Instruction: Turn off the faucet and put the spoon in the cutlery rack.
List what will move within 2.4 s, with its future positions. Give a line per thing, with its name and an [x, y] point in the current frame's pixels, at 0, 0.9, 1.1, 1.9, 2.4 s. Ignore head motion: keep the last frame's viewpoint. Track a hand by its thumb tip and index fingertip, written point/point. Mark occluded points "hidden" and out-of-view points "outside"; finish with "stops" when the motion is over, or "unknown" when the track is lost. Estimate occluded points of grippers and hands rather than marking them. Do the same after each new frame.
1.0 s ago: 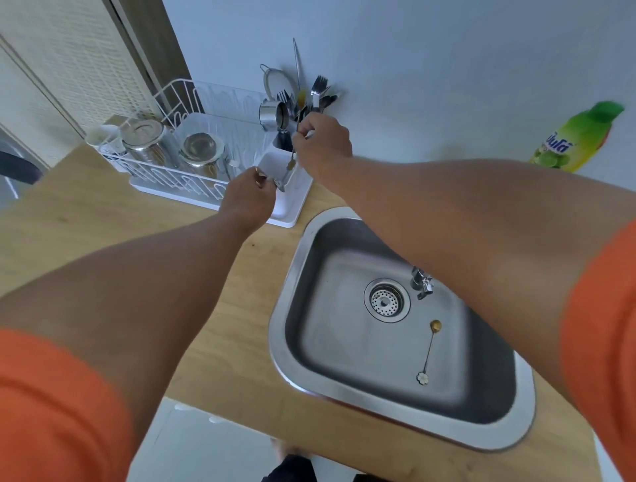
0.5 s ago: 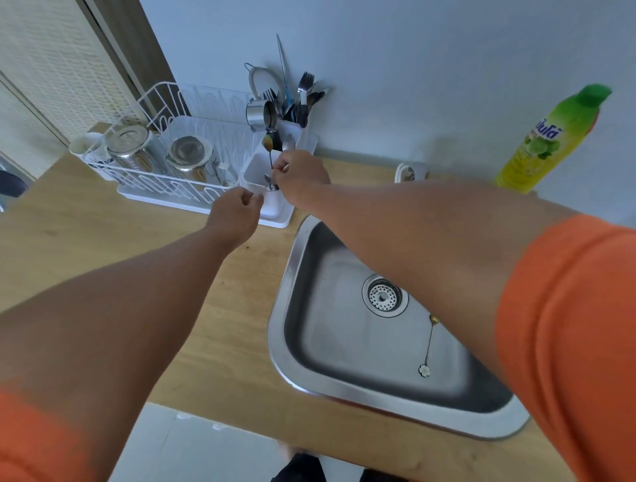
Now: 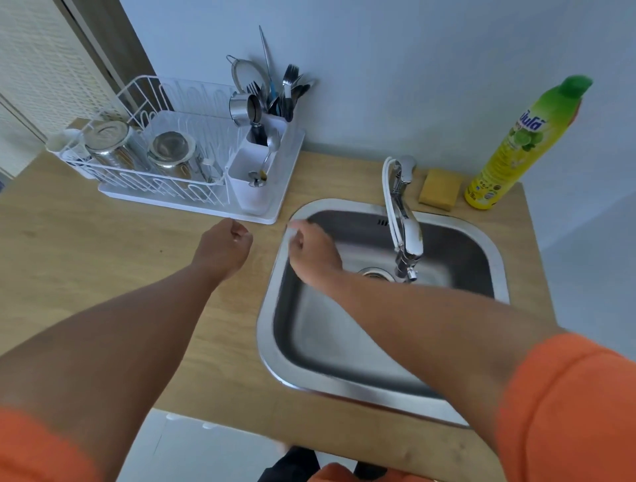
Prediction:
gold spoon with flower-shaped handle end: [420, 336] [423, 334] [409, 334] [274, 100] [258, 151]
left hand: [247, 234]/[245, 234] [258, 279]/[252, 255] stops
right hand: [297, 238]/[288, 228] [419, 333]/[425, 340] [408, 335]/[410, 339] [281, 115]/[284, 121] [272, 152]/[265, 157]

